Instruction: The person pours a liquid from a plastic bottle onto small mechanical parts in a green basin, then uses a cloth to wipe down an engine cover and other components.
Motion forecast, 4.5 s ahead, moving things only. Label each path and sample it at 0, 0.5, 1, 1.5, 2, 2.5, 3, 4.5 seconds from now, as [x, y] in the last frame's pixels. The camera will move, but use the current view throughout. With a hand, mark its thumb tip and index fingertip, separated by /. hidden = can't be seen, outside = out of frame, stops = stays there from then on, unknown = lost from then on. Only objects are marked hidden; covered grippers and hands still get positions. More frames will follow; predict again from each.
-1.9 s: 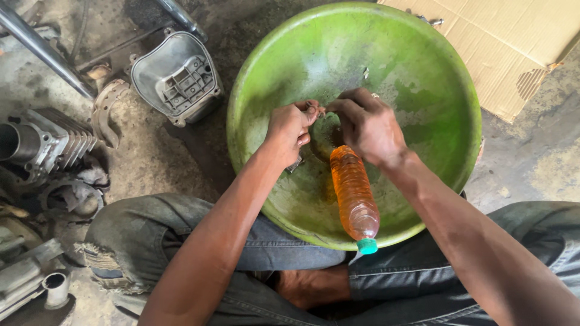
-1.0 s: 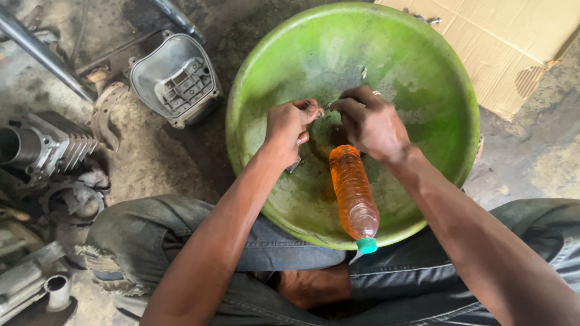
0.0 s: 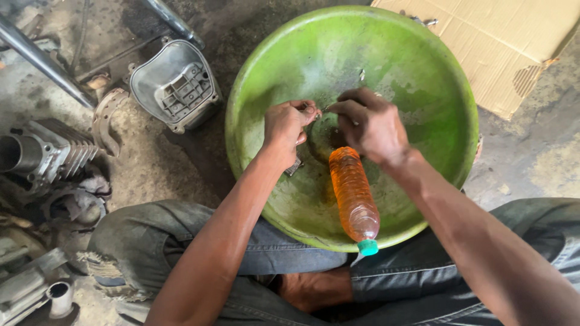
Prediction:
right hand: [341, 118]/[331, 108] [332, 125]/[321, 114] [344, 112]/[338, 102] [334, 113]/[329, 100] [330, 126]/[320, 114] [342, 114]/[334, 104] [335, 117]/[326, 104] [334, 113]/[321, 104]

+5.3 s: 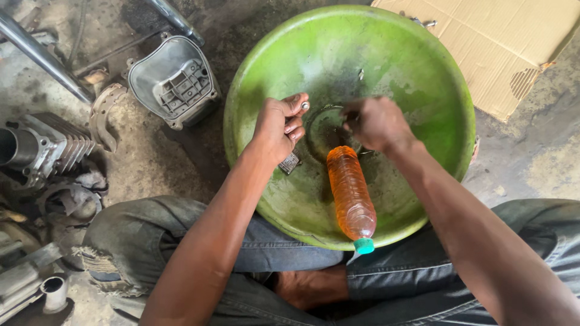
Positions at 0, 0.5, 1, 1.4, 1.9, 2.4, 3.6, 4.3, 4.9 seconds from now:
small dark scraping strip: [349, 116] [321, 109] hidden hidden hidden [321, 107] hidden [331, 110] [329, 111]
left hand: [300, 98]/[306, 98] [310, 109]/[309, 109] [308, 112]/[310, 107] [310, 112]/[312, 105] [304, 104]/[307, 102] [305, 109]/[309, 102] [289, 160]/[296, 159] [316, 121]/[322, 112] [310, 115]/[320, 103]
right hand: [351, 122]/[342, 118] [335, 107]/[327, 101] [334, 116]/[321, 110] [337, 119]/[322, 109] [334, 124]/[318, 115] [331, 107]/[323, 100] [344, 134]/[345, 129] [339, 112]/[334, 104] [343, 107]/[331, 105]

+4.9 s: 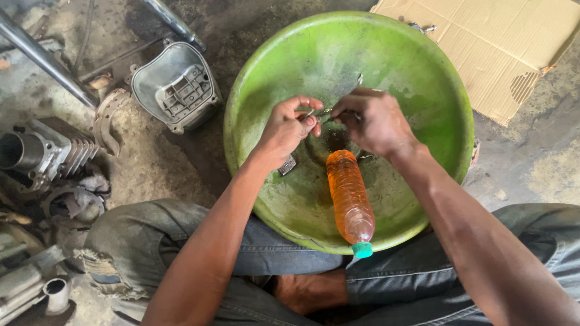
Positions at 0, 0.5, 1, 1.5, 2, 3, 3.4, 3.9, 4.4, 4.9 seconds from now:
plastic bottle of orange liquid with teal cap: [350, 199] [350, 199] [351, 172] [397, 76] [399, 82] [392, 86] [400, 78] [403, 78] [411, 75] [530, 17]
small metal parts: [312, 115] [299, 110] [296, 129] [313, 138] [313, 137] [317, 143] [317, 134] [318, 141] hidden hidden
small dark scraping strip: [330, 117] [347, 120] [362, 111] stops
left hand: [312, 120]/[321, 109] [305, 112]/[317, 107] [291, 106]/[306, 116] [308, 118]/[325, 122] [309, 121]/[320, 118] [318, 127]/[329, 131] [317, 124]/[326, 131] [327, 130]/[334, 131] [326, 116]/[336, 135] [346, 107]/[351, 100]
right hand: [343, 113]/[333, 111] [354, 129]/[366, 99] [348, 148]/[351, 134] [415, 90]/[413, 50] [411, 84]/[412, 49] [401, 105]/[401, 55] [407, 99]/[407, 49] [419, 95]/[408, 45] [423, 88]/[418, 46] [569, 22]/outside

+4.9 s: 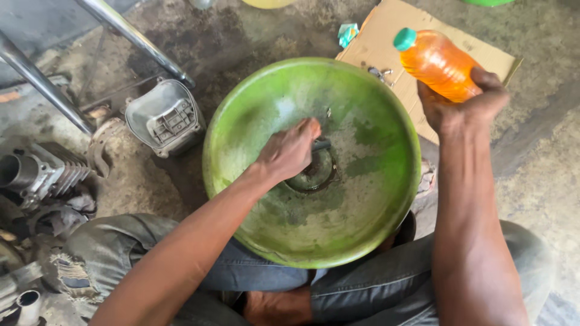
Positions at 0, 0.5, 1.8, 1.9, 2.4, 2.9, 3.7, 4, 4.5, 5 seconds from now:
plastic bottle of orange liquid with teal cap: [439, 65] [472, 51] [452, 51] [451, 48] [438, 65] [424, 69] [395, 80] [375, 84] [356, 108] [397, 93]
silver engine cover: [165, 118] [165, 118] [165, 118] [165, 118] [197, 97] [224, 56] [306, 151] [305, 161] stops
left hand: [307, 136]/[312, 131] [348, 75]/[349, 78] [359, 52]/[361, 54] [326, 67]/[339, 56] [216, 125]/[208, 116] [192, 70]/[194, 65] [272, 146]/[272, 148] [294, 129]/[288, 119] [303, 125]/[300, 127] [327, 102]/[328, 124]
right hand: [476, 70]/[453, 48] [504, 65]/[483, 44] [477, 51]/[452, 44] [477, 49]/[451, 42] [471, 60]/[438, 58] [458, 60]/[427, 56] [419, 61]/[409, 63] [390, 68]/[382, 64] [369, 80]/[363, 81] [407, 75]/[403, 70]

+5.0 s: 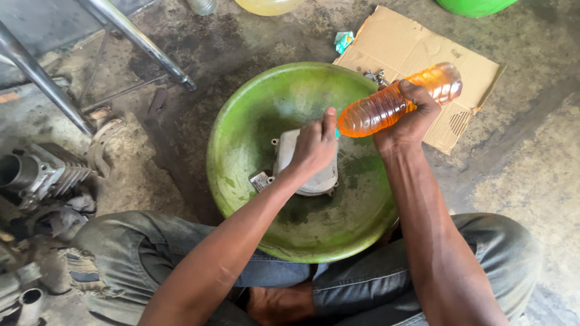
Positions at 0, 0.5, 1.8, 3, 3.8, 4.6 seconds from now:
plastic bottle of orange liquid with teal cap: [397, 102] [397, 99] [391, 93] stops
left hand: [331, 111]/[331, 132] [326, 113]/[328, 145] [317, 95]/[316, 140] [327, 141]/[322, 129] unknown
right hand: [406, 86]/[402, 81] [407, 89]/[405, 74] [402, 86]/[401, 60] stops

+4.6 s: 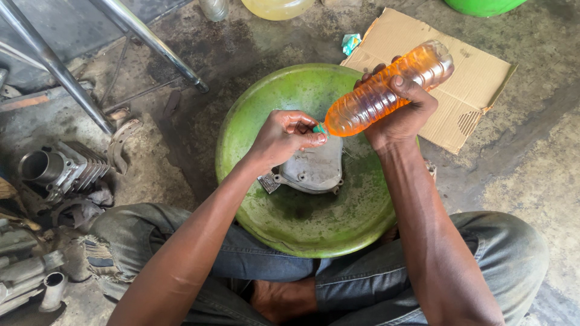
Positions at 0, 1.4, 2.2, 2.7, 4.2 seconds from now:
plastic bottle of orange liquid with teal cap: [387, 91] [376, 93] [345, 107] [350, 105] [357, 107]
left hand: [323, 139]/[319, 130] [317, 146]/[313, 137] [294, 163]/[289, 158] [303, 163]/[296, 158] [320, 95]/[307, 124]
right hand: [395, 81]/[398, 59] [384, 82]/[383, 61] [349, 98]/[345, 76] [356, 96]/[350, 75] [387, 85]/[359, 86]

